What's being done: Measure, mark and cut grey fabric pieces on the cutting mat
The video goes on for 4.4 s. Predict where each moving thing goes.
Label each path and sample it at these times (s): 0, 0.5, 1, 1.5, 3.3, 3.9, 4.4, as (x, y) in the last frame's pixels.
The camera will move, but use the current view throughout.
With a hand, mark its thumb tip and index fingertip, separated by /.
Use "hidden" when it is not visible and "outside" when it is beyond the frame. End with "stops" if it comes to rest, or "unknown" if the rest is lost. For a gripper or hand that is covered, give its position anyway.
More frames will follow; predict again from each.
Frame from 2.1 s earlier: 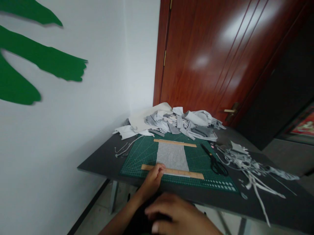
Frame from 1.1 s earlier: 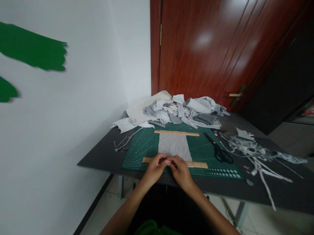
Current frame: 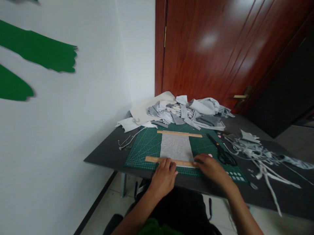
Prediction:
left hand: (176, 172)/(177, 166) (178, 176)/(176, 168) (184, 187)/(176, 169) (183, 189)/(172, 169) (174, 172)/(174, 168) (179, 181)/(171, 168) (181, 183)/(172, 168)
right hand: (196, 162)/(193, 163) (196, 164)/(193, 166) (196, 164)/(193, 166) (196, 164)/(193, 166) (168, 185)/(160, 175) (176, 133)/(174, 132) (178, 133)/(176, 134)

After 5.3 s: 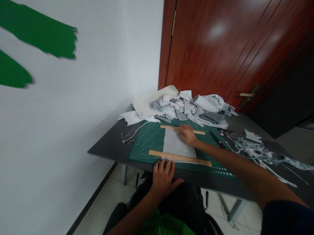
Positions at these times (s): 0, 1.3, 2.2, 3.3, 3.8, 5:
pink tailor's chalk: (213, 153) (213, 153) (213, 153) (213, 153) (213, 153) (176, 156)
right hand: (179, 132)/(176, 132) (175, 159)/(171, 160) (177, 161)/(173, 157) (180, 159)/(175, 157) (180, 158)/(174, 157) (177, 155)/(173, 156)

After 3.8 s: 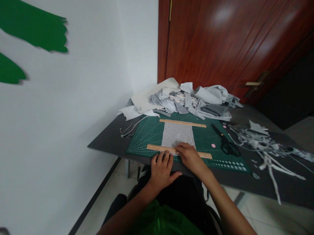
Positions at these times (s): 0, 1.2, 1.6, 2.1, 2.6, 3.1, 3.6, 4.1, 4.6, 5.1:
pink tailor's chalk: (213, 146) (174, 149) (170, 151) (160, 150) hidden hidden hidden hidden hidden hidden
left hand: (181, 172)/(173, 156) (181, 172)/(173, 156) (182, 174)/(172, 157) (181, 176)/(172, 159) (181, 176)/(172, 160) (181, 176)/(172, 160) (179, 178)/(170, 162) (174, 171)/(167, 164) stops
right hand: (179, 152)/(173, 150) (175, 148)/(171, 149) (172, 150)/(168, 152) (164, 150)/(160, 151) (164, 153)/(161, 154) (165, 155)/(159, 155) (165, 154)/(160, 155) (165, 155)/(159, 154) (163, 155)/(159, 156) (168, 155)/(162, 155)

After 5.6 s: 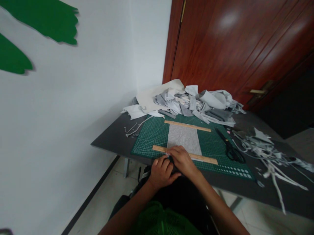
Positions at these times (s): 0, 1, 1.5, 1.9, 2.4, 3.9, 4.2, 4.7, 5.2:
wide wooden ruler: (194, 157) (194, 157) (194, 157) (194, 157) (192, 152) (190, 134) (195, 134) (194, 134) (199, 134)
narrow wooden ruler: (187, 126) (187, 126) (187, 126) (187, 126) (187, 126) (187, 126) (188, 128) (190, 128) (197, 129)
grey fabric piece: (184, 139) (184, 139) (184, 139) (184, 139) (184, 139) (181, 136) (178, 136) stops
pink tailor's chalk: hidden hidden (185, 149) (218, 148) stops
left hand: (180, 173)/(172, 166) (180, 173)/(172, 166) (180, 173)/(172, 165) (181, 170)/(176, 153) (184, 158)/(175, 155) (190, 163)/(187, 146) (181, 149)/(174, 147) (172, 148)/(173, 148) (167, 147)/(165, 146)
right hand: (172, 154)/(166, 154) (178, 156)/(170, 155) (188, 149)/(183, 149) (221, 148)/(216, 147) (203, 157)/(201, 156) (205, 148)/(198, 141) (210, 150)/(205, 144) (206, 149)/(198, 143) (208, 148)/(203, 143)

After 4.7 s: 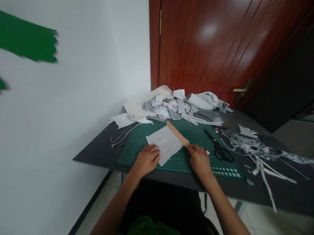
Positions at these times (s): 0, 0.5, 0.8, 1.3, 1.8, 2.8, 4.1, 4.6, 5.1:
wide wooden ruler: (182, 138) (186, 138) (200, 143) stops
narrow wooden ruler: (178, 133) (183, 133) (196, 140) stops
black scissors: (218, 147) (218, 147) (218, 147) (218, 147) (216, 143) (213, 145) (214, 146) (184, 147) (196, 147)
left hand: (159, 155)/(161, 156) (155, 155)/(153, 154) (156, 158)/(156, 158) (157, 156)/(156, 155) (159, 154)/(153, 151) (158, 158)/(159, 161) (154, 162)/(157, 162) (156, 161)/(159, 163) (156, 162)/(159, 164)
right hand: (195, 153)/(188, 147) (196, 151)/(192, 146) (178, 157)/(173, 148) (181, 154)/(179, 150) (219, 149)/(217, 145) (213, 150)/(218, 148) (218, 145)/(218, 148) (188, 152)/(184, 144) (194, 149)/(198, 148)

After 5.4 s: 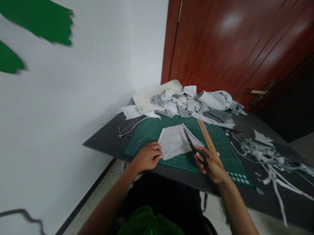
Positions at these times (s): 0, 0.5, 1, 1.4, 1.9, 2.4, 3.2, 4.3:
grey fabric piece: (178, 141) (185, 141) stops
black scissors: (193, 148) (194, 153) (185, 174) (184, 189) (180, 186) (179, 184) (180, 185) (176, 176)
left hand: (161, 156)/(163, 160) (165, 166)/(170, 157) (165, 170)/(170, 159) stops
right hand: (195, 153)/(194, 148) (195, 153)/(196, 151) (194, 188)/(187, 178) (195, 209)/(188, 198) (186, 203)/(183, 191) (185, 203)/(183, 190) (185, 206)/(182, 192) (180, 192)/(180, 184)

